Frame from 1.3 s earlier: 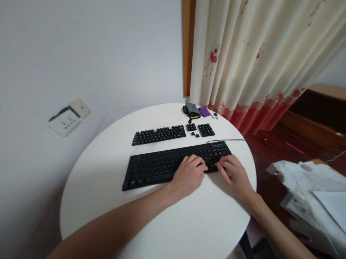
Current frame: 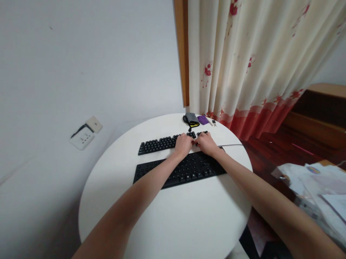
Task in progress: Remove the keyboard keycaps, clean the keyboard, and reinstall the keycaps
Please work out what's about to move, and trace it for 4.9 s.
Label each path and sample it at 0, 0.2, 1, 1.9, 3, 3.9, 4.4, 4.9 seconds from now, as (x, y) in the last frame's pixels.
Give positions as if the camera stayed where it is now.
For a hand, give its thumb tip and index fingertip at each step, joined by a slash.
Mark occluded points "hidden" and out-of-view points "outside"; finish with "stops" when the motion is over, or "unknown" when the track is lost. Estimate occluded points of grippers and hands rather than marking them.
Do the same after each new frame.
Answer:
small black keycap: (192, 141) (192, 142) (209, 166) stops
small black keycap: (196, 142) (196, 142) (222, 157) (214, 170) stops
left hand: (192, 142)/(194, 142) (193, 142)/(194, 142) (210, 167)/(212, 167) (210, 167)/(211, 170) (210, 168)/(210, 170) (204, 166)/(212, 168) stops
right hand: (198, 144)/(195, 145) (198, 144)/(196, 144) (223, 160)/(222, 154) (218, 171)/(213, 169) (217, 172)/(213, 170) stops

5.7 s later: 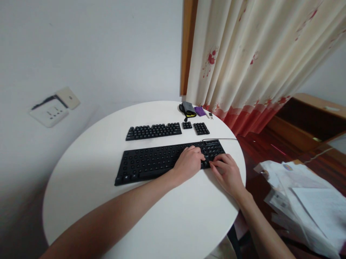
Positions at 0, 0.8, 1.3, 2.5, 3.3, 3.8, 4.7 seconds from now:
wide black keycap: (200, 133) (200, 133) (200, 133) (200, 133) (205, 144) (217, 160) (219, 161)
small black keycap: (204, 133) (204, 133) (204, 133) (206, 133) (209, 132) (228, 150) (223, 157)
left hand: (199, 157)/(205, 161) (199, 158)/(205, 162) (201, 158)/(205, 159) (200, 134)/(199, 135) (205, 145)/(206, 145) (218, 159)/(220, 162) (220, 161)/(220, 163)
right hand: (213, 164)/(209, 165) (218, 166)/(209, 164) (219, 162)/(213, 159) (207, 134)/(204, 133) (210, 132)/(209, 132) (229, 151)/(225, 149) (228, 158)/(222, 157)

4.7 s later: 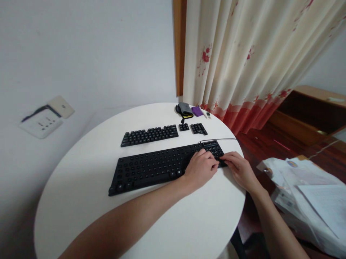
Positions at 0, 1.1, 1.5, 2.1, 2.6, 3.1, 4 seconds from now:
long black keycap: (205, 132) (205, 132) (205, 132) (205, 132) (204, 132) (205, 132) (228, 156)
right hand: (226, 161)/(220, 160) (227, 164)/(219, 161) (229, 168)/(220, 161) (211, 133)/(205, 131) (207, 132)/(201, 130) (206, 131)/(207, 132) (230, 159)/(228, 156)

